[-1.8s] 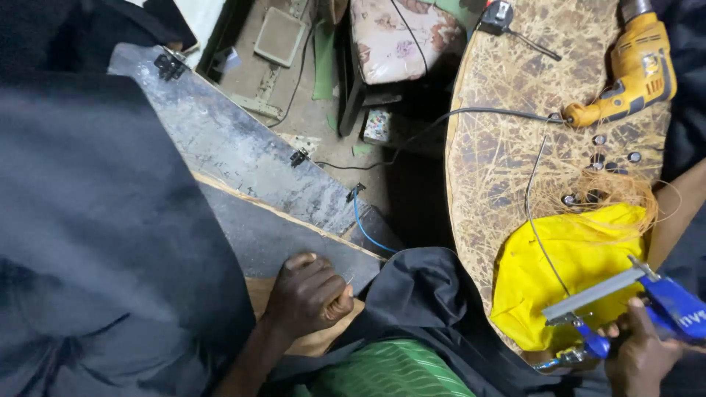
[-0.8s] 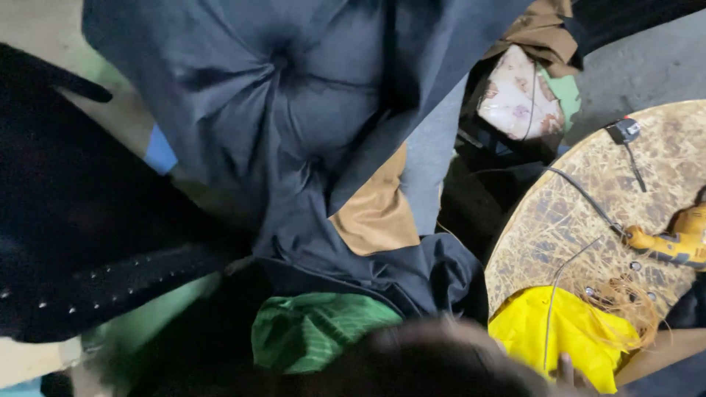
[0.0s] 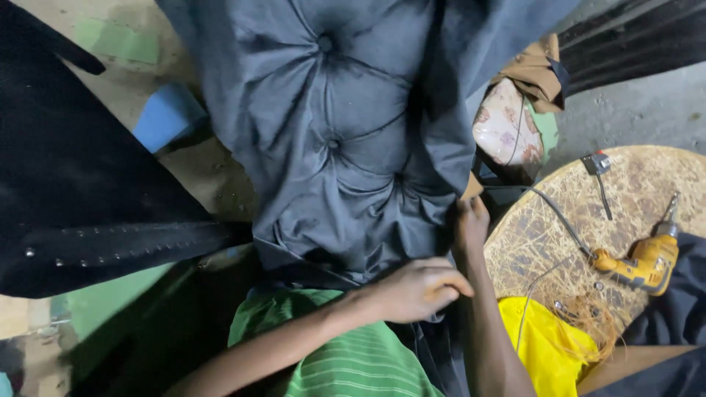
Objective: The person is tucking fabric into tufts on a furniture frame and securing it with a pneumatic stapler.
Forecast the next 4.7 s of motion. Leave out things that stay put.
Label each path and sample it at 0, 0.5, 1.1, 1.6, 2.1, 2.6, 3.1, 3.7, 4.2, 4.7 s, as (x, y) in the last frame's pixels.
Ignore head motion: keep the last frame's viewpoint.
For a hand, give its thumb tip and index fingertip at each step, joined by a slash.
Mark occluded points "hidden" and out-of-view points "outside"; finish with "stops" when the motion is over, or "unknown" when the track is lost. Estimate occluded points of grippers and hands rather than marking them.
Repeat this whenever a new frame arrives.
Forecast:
dark grey velvet tufted panel: (359, 110) (363, 114) (366, 116) (363, 117) (372, 119) (370, 101) (370, 100) (363, 114) stops
left hand: (460, 290)/(469, 289) (414, 222)/(401, 178) (325, 264)/(320, 228) (284, 259)/(251, 245) (280, 266)/(272, 258) (283, 253)/(272, 242) (295, 213)/(266, 204) (289, 242)/(271, 248) (301, 245)/(284, 238) (328, 243)/(304, 249)
right hand: (461, 200)/(458, 194) (450, 183)/(436, 186) (450, 190)/(441, 197) (456, 212)/(451, 208) (459, 210)/(457, 203) (447, 198)/(448, 186) (453, 210)/(456, 202) (437, 218)/(439, 219) (444, 224)/(454, 220) (456, 215)/(458, 224)

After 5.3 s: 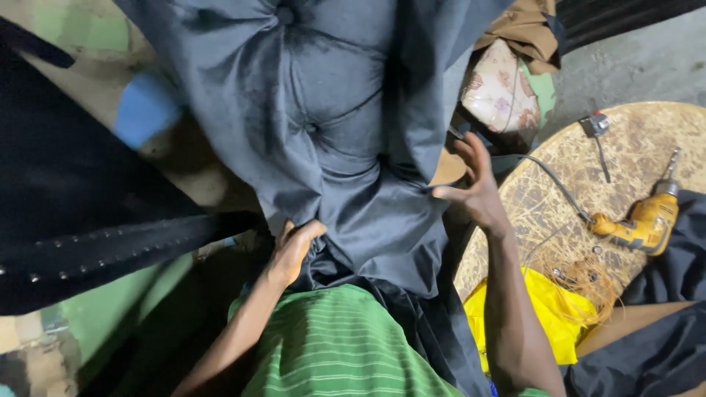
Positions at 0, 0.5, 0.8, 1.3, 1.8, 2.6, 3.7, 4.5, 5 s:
dark grey velvet tufted panel: (336, 94) (333, 86) (333, 81) (333, 82) (337, 81) (347, 79) (347, 82) (396, 45) (396, 75)
left hand: (330, 221)/(315, 213) (346, 204)/(319, 198) (341, 197)/(314, 192) (338, 204)/(312, 200) (341, 204)/(315, 198) (334, 195)/(310, 189) (337, 204)/(321, 189) (333, 198)/(321, 211) (319, 212)/(314, 213)
right hand: (432, 193)/(467, 139) (448, 137)/(440, 127) (436, 138)/(433, 126) (431, 135)/(434, 119) (446, 101)/(433, 108) (459, 42)/(453, 36) (460, 65)/(445, 59) (473, 89)/(453, 87) (389, 61)/(383, 64)

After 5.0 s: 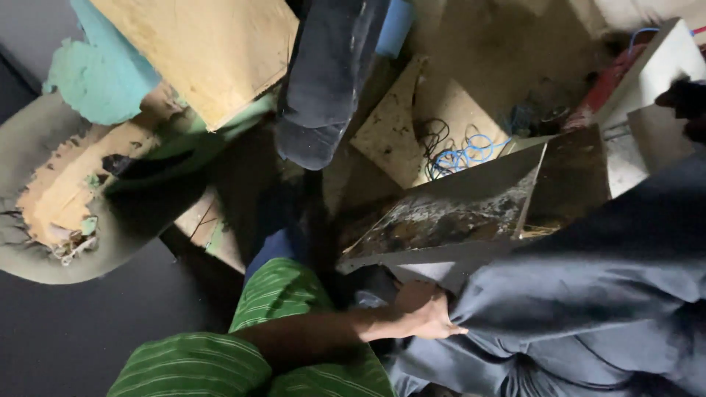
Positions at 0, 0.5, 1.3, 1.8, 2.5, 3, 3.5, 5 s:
dark grey velvet tufted panel: (585, 314) (597, 298) (564, 276) (566, 285) (583, 294) (574, 289) (582, 286) (566, 310)
left hand: (462, 332)/(436, 305) (468, 313)/(428, 280) (462, 325)/(435, 292) (458, 313)/(422, 277) (429, 348)/(436, 324) (414, 268)/(394, 254) (427, 224)/(414, 212) (476, 330)/(467, 331)
right hand: (555, 264)/(546, 257) (565, 324)/(558, 322) (477, 376)/(482, 364) (432, 337)/(447, 309) (396, 327)/(399, 316) (405, 330)/(443, 288) (422, 336)/(447, 294) (499, 347)/(501, 341)

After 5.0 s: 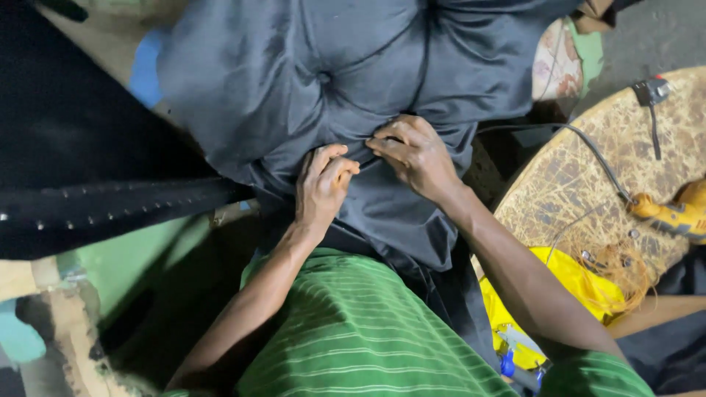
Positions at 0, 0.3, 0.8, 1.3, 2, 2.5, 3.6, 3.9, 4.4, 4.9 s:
dark grey velvet tufted panel: (370, 61) (367, 71) (368, 73) (362, 80) (362, 87) (367, 81) (371, 72) (371, 72) (375, 72) (369, 54)
left hand: (353, 161)/(352, 169) (348, 163)/(344, 176) (339, 167)/(343, 180) (343, 170)/(340, 162) (343, 176)/(339, 172) (339, 173)/(331, 165) (323, 171)/(325, 166) (326, 168)/(323, 166) (328, 169)/(318, 172) (325, 170)/(325, 168)
right hand: (375, 149)/(370, 144) (368, 152)/(365, 149) (362, 158)/(363, 151) (365, 153)/(367, 151) (363, 161)/(364, 157) (365, 158)/(362, 159) (357, 159)/(351, 154) (353, 152)/(352, 146) (462, 146)/(473, 136) (488, 153)/(490, 157)

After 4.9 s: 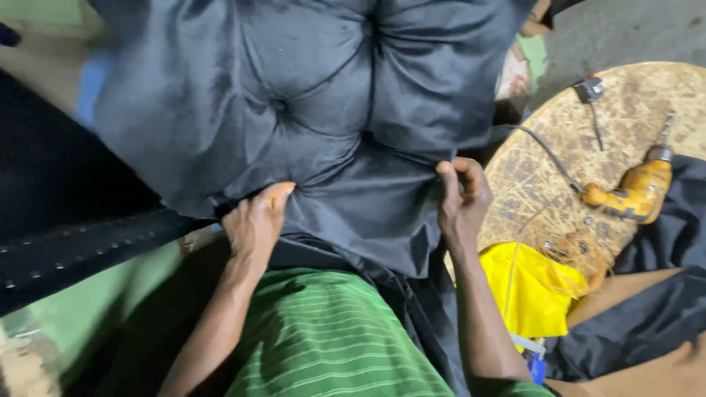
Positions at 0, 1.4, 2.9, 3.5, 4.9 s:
dark grey velvet tufted panel: (320, 72) (313, 62) (323, 58) (319, 91) (320, 88)
left hand: (288, 190)/(288, 186) (284, 188)/(285, 185) (292, 198)/(295, 192) (321, 170)/(322, 164) (312, 177)/(308, 170)
right hand: (444, 161)/(447, 164) (416, 168)/(414, 165) (433, 175)/(445, 169) (343, 152)/(338, 149) (345, 158)/(339, 155)

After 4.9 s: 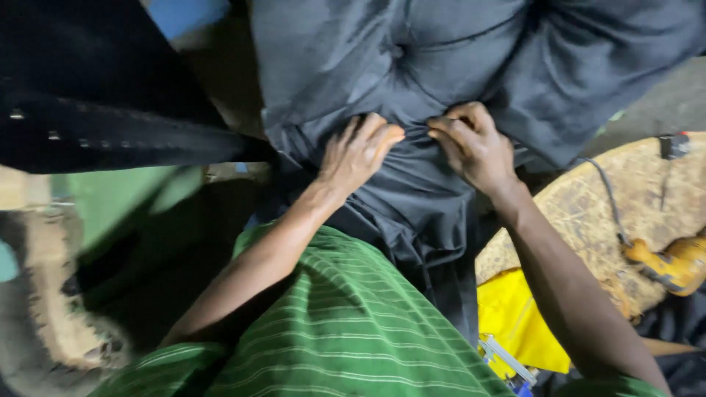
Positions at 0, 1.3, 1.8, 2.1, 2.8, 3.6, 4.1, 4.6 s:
dark grey velvet tufted panel: (447, 50) (442, 57) (441, 62) stops
left hand: (404, 139)/(400, 131) (401, 135)/(396, 129) (400, 135)/(397, 129) (401, 136)/(396, 131) (387, 144)/(384, 134) (373, 143)/(369, 139) (365, 157)/(365, 155) (376, 143)/(373, 145)
right hand: (437, 131)/(433, 126) (460, 121)/(466, 115) (448, 126)/(450, 119) (447, 130)/(443, 122) (417, 135)/(420, 130) (408, 132)/(418, 128) stops

